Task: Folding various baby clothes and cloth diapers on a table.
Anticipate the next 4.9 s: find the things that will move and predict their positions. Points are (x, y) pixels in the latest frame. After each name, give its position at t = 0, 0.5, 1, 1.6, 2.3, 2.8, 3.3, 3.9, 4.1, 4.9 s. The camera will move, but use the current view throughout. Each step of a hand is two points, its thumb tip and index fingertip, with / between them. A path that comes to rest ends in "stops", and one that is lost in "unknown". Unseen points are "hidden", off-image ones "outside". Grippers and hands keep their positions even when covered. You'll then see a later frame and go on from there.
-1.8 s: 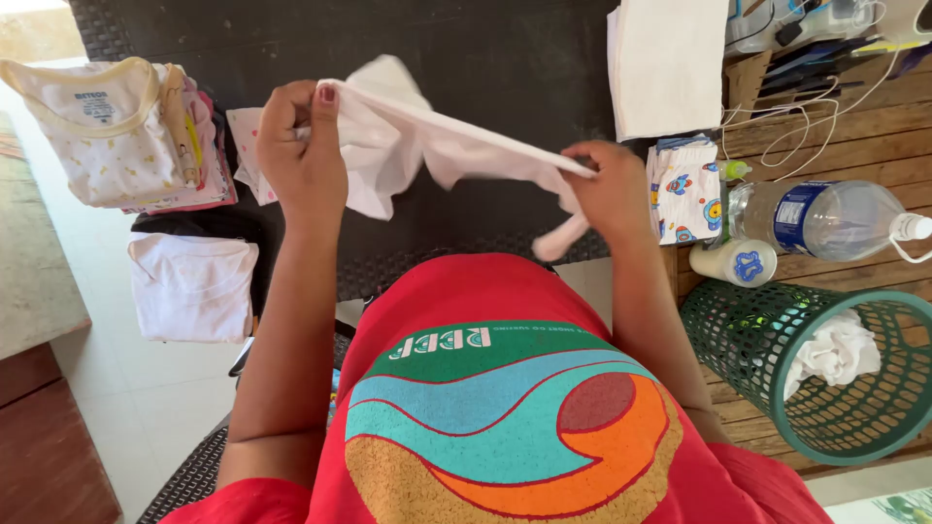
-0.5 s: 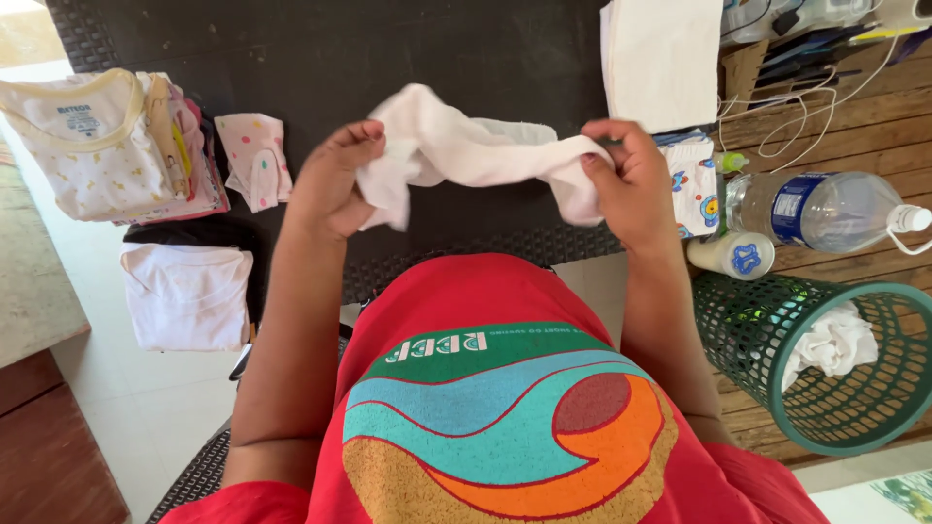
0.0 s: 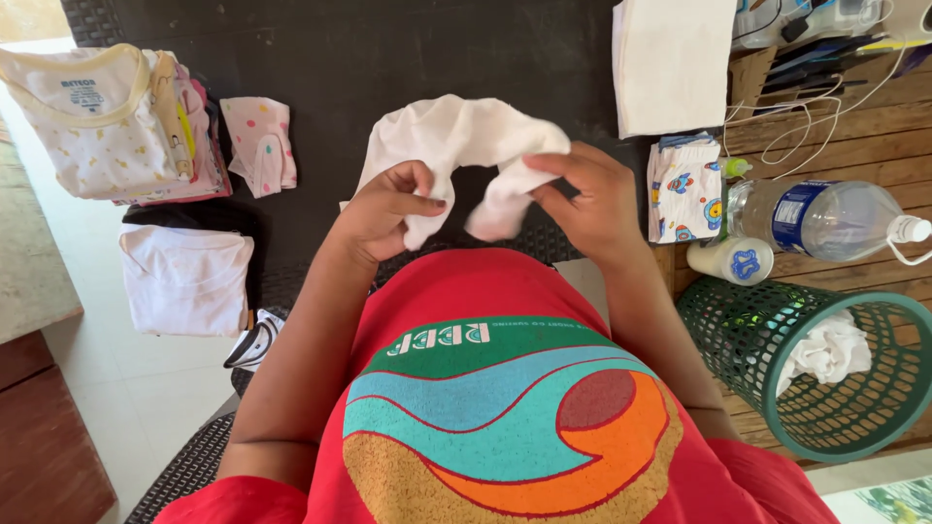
white cloth diaper: (459, 138) (462, 154) (439, 156) (434, 158) (466, 92) (469, 96) (466, 53) (459, 103) (456, 95) (476, 119)
left hand: (437, 210)/(424, 189) (428, 162)/(429, 151) (469, 229)/(479, 188) (363, 155)/(366, 127) (303, 65)/(309, 47) (357, 216)/(353, 193) (275, 50)/(252, 45) (388, 209)/(395, 202) (379, 192)/(385, 185) (440, 200)/(452, 198)
right hand: (533, 187)/(532, 161) (526, 187)/(527, 183) (505, 197)/(503, 202) (513, 195)/(511, 176) (633, 39)/outside (593, 191)/(597, 184) (709, 56)/(724, 38) (578, 178)/(578, 178) (594, 158)/(599, 148) (518, 174)/(523, 166)

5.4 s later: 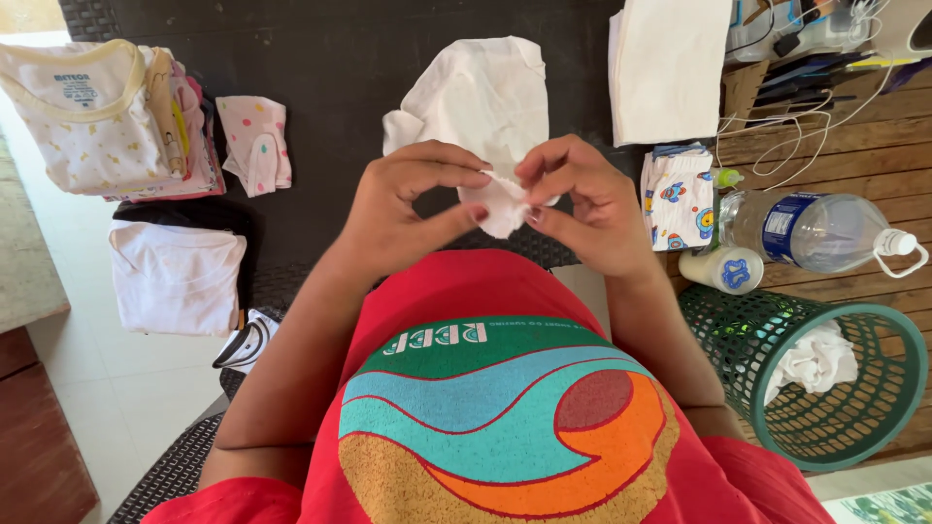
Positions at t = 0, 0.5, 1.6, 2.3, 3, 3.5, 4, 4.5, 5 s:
white cloth diaper: (478, 116) (472, 111) (490, 110) (505, 129) (485, 168) (479, 186) (504, 176) (492, 175) (506, 177)
left hand: (478, 209)/(485, 183) (494, 206)/(501, 166) (474, 196)/(507, 123) (484, 186)/(495, 168) (442, 169)/(452, 167) (487, 216)/(448, 228) (512, 210)/(491, 175) (431, 154)/(438, 135) (445, 158)/(446, 150)
right hand: (530, 220)/(535, 206) (530, 195)/(534, 184) (550, 185)/(548, 169) (591, 160)/(579, 140) (537, 215)/(547, 166) (561, 217)/(581, 198) (559, 198)/(585, 186) (561, 184)/(580, 177) (559, 189)/(582, 180)

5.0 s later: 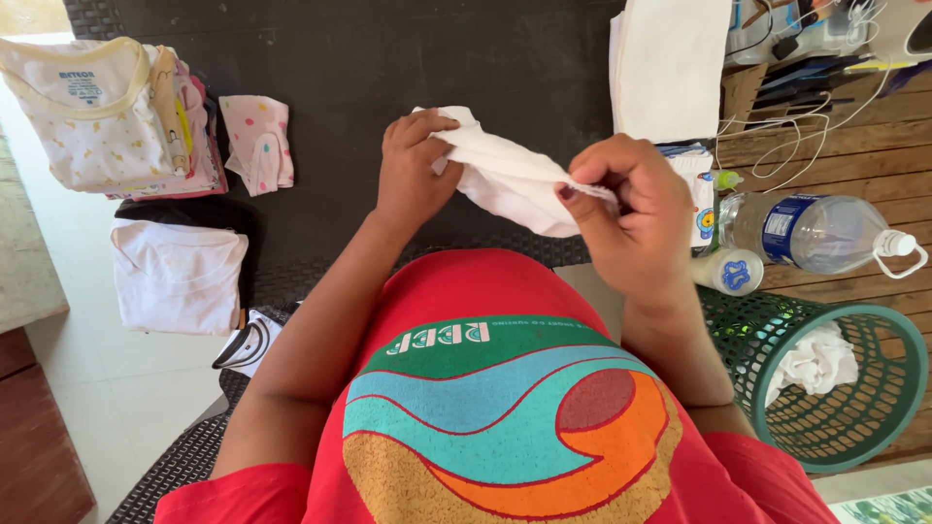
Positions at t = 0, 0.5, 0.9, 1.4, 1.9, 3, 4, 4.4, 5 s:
white cloth diaper: (510, 175) (513, 163) (477, 162) (530, 164) (542, 176) (583, 220) (545, 138) (497, 143) (494, 140)
left hand: (448, 156)/(449, 148) (387, 203)/(381, 205) (348, 144)/(355, 133) (469, 183)/(437, 115) (436, 164)/(454, 138) (495, 225)/(499, 219) (376, 190)/(375, 183) (319, 120)/(310, 123) (294, 142)/(276, 132)
right hand: (564, 185)/(586, 176) (697, 122)/(730, 125) (687, 118)/(726, 126) (623, 162)/(659, 163) (653, 187)/(693, 189) (667, 222)/(681, 214) (696, 115)/(725, 122) (700, 103)/(728, 106) (729, 79)/(751, 62)

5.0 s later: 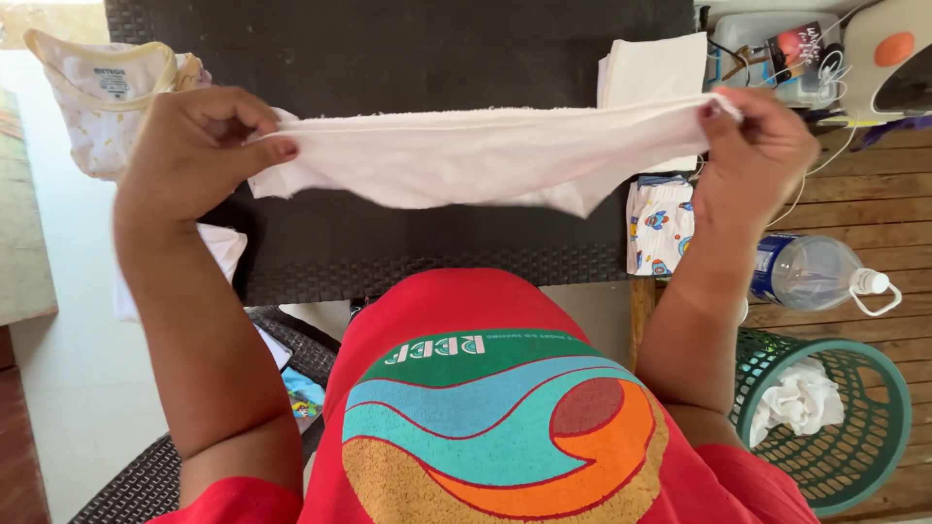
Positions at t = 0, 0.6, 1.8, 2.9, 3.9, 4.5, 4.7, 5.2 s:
white cloth diaper: (481, 156) (481, 123) (481, 148) (474, 70) (471, 118) (470, 126) (467, 146) (475, 147)
left hand: (289, 151)/(272, 141) (344, 193)/(326, 181) (341, 84)/(320, 77) outside (343, 221)/(344, 211) (347, 221)/(341, 206) (343, 254)/(344, 242) (344, 159)/(339, 152)
right hand: (705, 107)/(725, 92) (644, 185)/(641, 169) (646, 136)/(639, 110) (745, 31)/(772, 7) (609, 203)/(614, 184) (620, 215)/(621, 198) (616, 242)/(613, 232) (611, 168)/(612, 157)

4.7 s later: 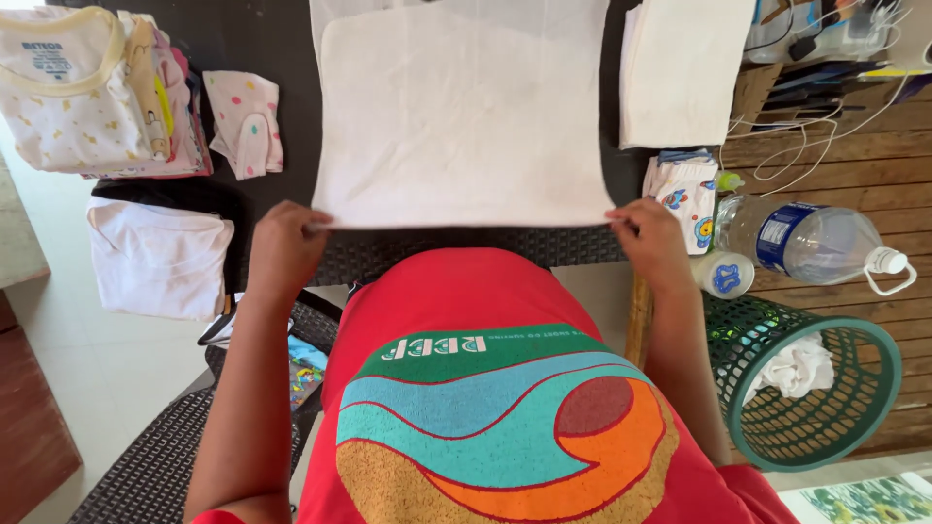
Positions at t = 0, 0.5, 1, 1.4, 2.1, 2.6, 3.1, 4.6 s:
white cloth diaper: (460, 116) (469, 117) (470, 99) (465, 99) (482, 139) (461, 178) (470, 183) (549, 174)
left hand: (325, 232)/(326, 219) (325, 127)/(319, 119) (348, 58)/(330, 26) (427, 139)/(411, 83) (356, 135)/(358, 123) (344, 134)/(314, 123) (399, 165)/(397, 160) (587, 225)/(585, 171)
right hand: (616, 224)/(613, 214) (615, 144)/(617, 131) (587, 67)/(617, 39) (510, 142)/(516, 98) (618, 150)/(607, 140) (566, 150)/(589, 114) (504, 191)/(516, 154) (606, 178)/(586, 167)

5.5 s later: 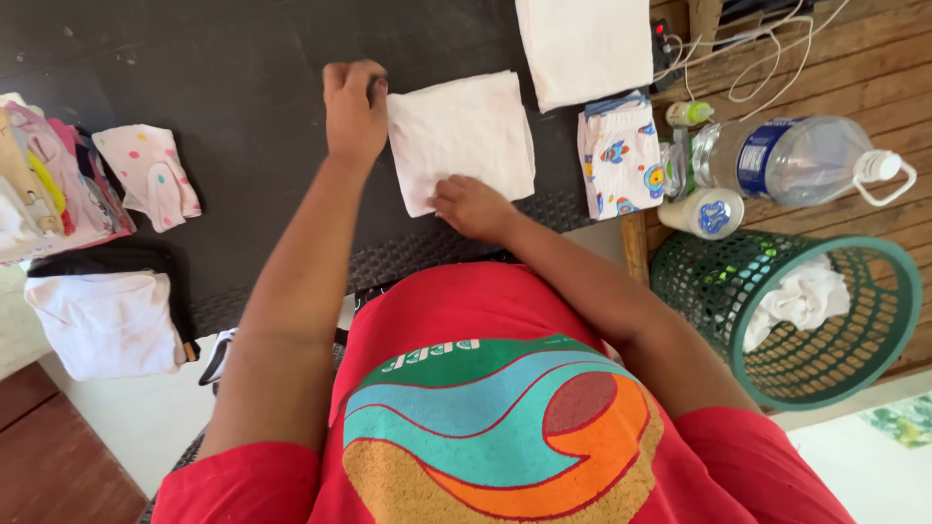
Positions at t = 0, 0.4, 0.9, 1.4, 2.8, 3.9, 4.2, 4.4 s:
white cloth diaper: (460, 143) (476, 128) (709, 80) outside outside (831, 100) stops
left hand: (379, 82)/(378, 72) (433, 127)/(411, 130) (549, 151)/(537, 109) outside (561, 42)/outside (705, 268)/(719, 253) (709, 257)/(718, 245) (693, 250)/(700, 238)
right hand: (443, 216)/(433, 203) (506, 154)/(528, 129) (598, 99)/(589, 98) outside (570, 28)/outside (715, 280)/(730, 261) (713, 260)/(734, 242) (696, 240)/(716, 226)

